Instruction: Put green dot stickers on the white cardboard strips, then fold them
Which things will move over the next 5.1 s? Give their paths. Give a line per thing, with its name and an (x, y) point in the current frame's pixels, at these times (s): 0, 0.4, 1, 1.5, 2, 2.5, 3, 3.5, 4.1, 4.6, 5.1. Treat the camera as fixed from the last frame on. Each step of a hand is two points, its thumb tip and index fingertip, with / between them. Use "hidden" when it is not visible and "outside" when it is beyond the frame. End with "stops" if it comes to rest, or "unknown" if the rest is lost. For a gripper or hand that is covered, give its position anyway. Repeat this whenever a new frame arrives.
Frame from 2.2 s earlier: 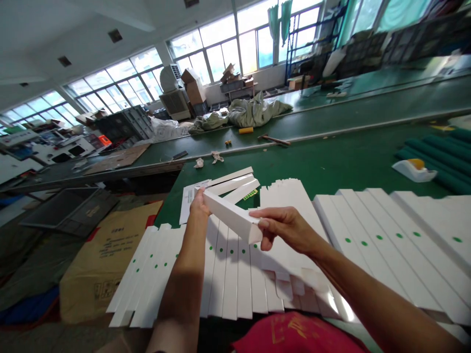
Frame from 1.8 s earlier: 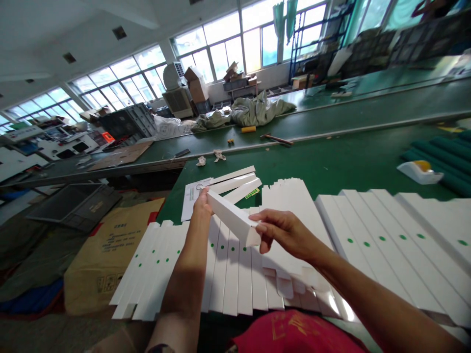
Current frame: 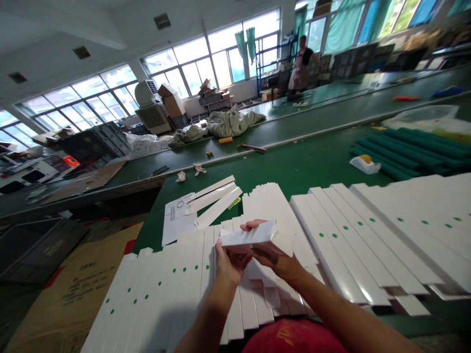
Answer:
long white cardboard box: (249, 238) (238, 247) (225, 251) (223, 255) (218, 259) (217, 261) (219, 255) (263, 235) (249, 217) (243, 224) (244, 220)
left hand: (237, 234)/(250, 249) (215, 237)/(226, 229) (217, 255)/(229, 236) (216, 256)/(229, 237) (211, 261)/(227, 240) (208, 269)/(226, 243) (212, 259)/(223, 235) (233, 258)/(214, 235) (223, 218)/(215, 206) (250, 226)/(238, 204) (250, 214)/(241, 194)
right hand: (251, 251)/(249, 232) (238, 267)/(226, 246) (230, 284)/(215, 239) (227, 290)/(214, 244) (222, 297)/(211, 245) (216, 289)/(208, 248) (217, 290)/(206, 245) (279, 232)/(269, 226) (289, 213)/(278, 211) (270, 240)/(262, 213) (253, 210)/(246, 188)

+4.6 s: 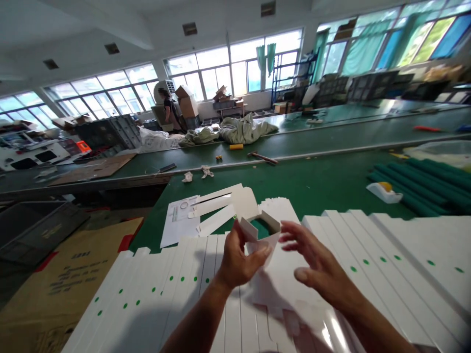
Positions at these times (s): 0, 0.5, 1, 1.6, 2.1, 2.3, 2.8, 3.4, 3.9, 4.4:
long white cardboard box: (261, 245) (265, 241) (270, 238) (269, 242) (263, 245) (263, 251) (261, 250) (260, 234) (268, 202) hidden
left hand: (269, 249)/(255, 221) (270, 235)/(262, 211) (266, 211)/(259, 191) (265, 221)/(268, 203) (259, 216)/(269, 201) (260, 218)/(270, 205) (260, 224)/(268, 206) (261, 235)/(251, 202) (264, 240)/(255, 219) unknown
right hand: (294, 271)/(282, 235) (276, 232)/(271, 206) (281, 221)/(277, 211) (281, 222)/(271, 199) (254, 228)/(264, 197) (253, 230)/(262, 197) (251, 230)/(259, 195) (255, 226)/(263, 198) (274, 207)/(277, 198) (283, 269)/(280, 247)

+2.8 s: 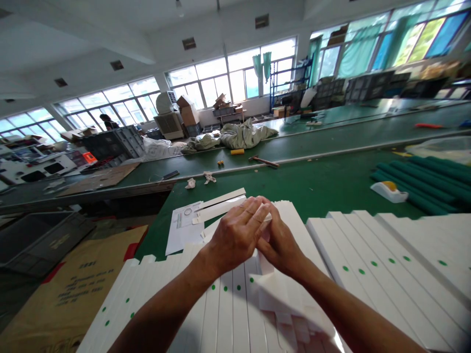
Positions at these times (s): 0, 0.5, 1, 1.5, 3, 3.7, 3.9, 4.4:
long white cardboard box: (265, 251) (263, 236) (271, 204) hidden (246, 194) stops
long white cardboard box: hidden hidden hidden (290, 257) (275, 231) (273, 235) (271, 238) (272, 246)
left hand: (263, 225)/(270, 208) (265, 237)/(253, 204) (269, 243)/(258, 222) unknown
right hand: (255, 233)/(261, 198) (258, 228)/(265, 200) (276, 209)/(279, 200) (289, 273)/(285, 250) (260, 240)/(258, 228) (269, 250)/(257, 228) (268, 252)/(255, 230) (272, 245)/(255, 227)

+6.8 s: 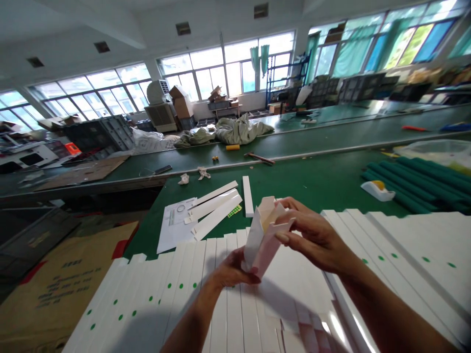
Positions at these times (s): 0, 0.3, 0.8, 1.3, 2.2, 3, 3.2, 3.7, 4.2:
long white cardboard box: (263, 240) (256, 250) (253, 256) (254, 255) (261, 248) (264, 251) (265, 251) (266, 256) (227, 224)
left hand: (262, 286)/(259, 258) (249, 251)/(248, 209) (245, 223)/(243, 208) (240, 217)/(249, 197) (282, 243)/(244, 209) (276, 247)/(241, 214) (277, 249)/(242, 216) (276, 254)/(241, 220) (241, 205)/(223, 195)
right hand: (281, 236)/(277, 236) (269, 245)/(274, 251) (262, 237)/(266, 215) (264, 224)/(262, 229) (264, 236)/(255, 232) (269, 238)/(274, 237) (270, 236)/(277, 238) (264, 246)/(275, 236) (274, 217)/(281, 220)

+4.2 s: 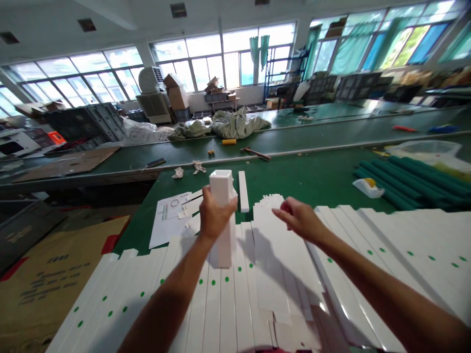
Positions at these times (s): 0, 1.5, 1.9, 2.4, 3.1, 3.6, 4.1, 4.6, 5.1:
long white cardboard box: (223, 220) (223, 210) stops
long white cardboard box: (278, 257) (312, 215) (314, 214) (297, 232) (284, 255) (279, 246) (279, 254) (280, 248) (281, 254)
left hand: (238, 200)/(220, 189) (303, 248)/(285, 217) (298, 244)/(289, 221) (292, 259)/(288, 238) (277, 230)/(274, 210) (265, 224)/(268, 204) (269, 217)/(274, 201) (304, 247)/(254, 202) (292, 250)/(251, 209)
right hand: (272, 213)/(278, 216) (320, 218)/(299, 194) (318, 207)/(307, 196) (341, 222)/(328, 196) (296, 230)/(280, 201) (284, 227)/(286, 220) (277, 218)/(272, 207) (281, 239)/(267, 234) (284, 238)/(287, 237)

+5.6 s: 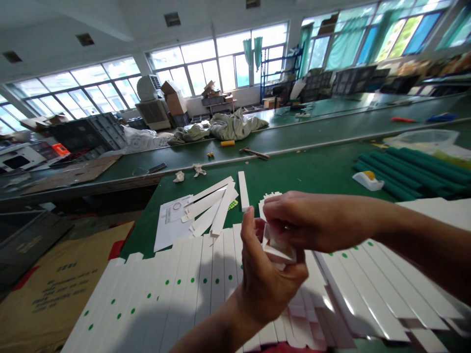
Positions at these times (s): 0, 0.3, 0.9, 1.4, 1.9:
long white cardboard box: (278, 247) (278, 249) (233, 211) (240, 216) (240, 216)
left hand: (290, 250)/(247, 212) (287, 250)/(246, 214) (253, 191)/(232, 167) (283, 234)/(262, 222) unknown
right hand: (284, 237)/(292, 239) (279, 237)/(288, 241) (276, 206)/(285, 213) (286, 260)/(288, 240) (287, 243)/(288, 243)

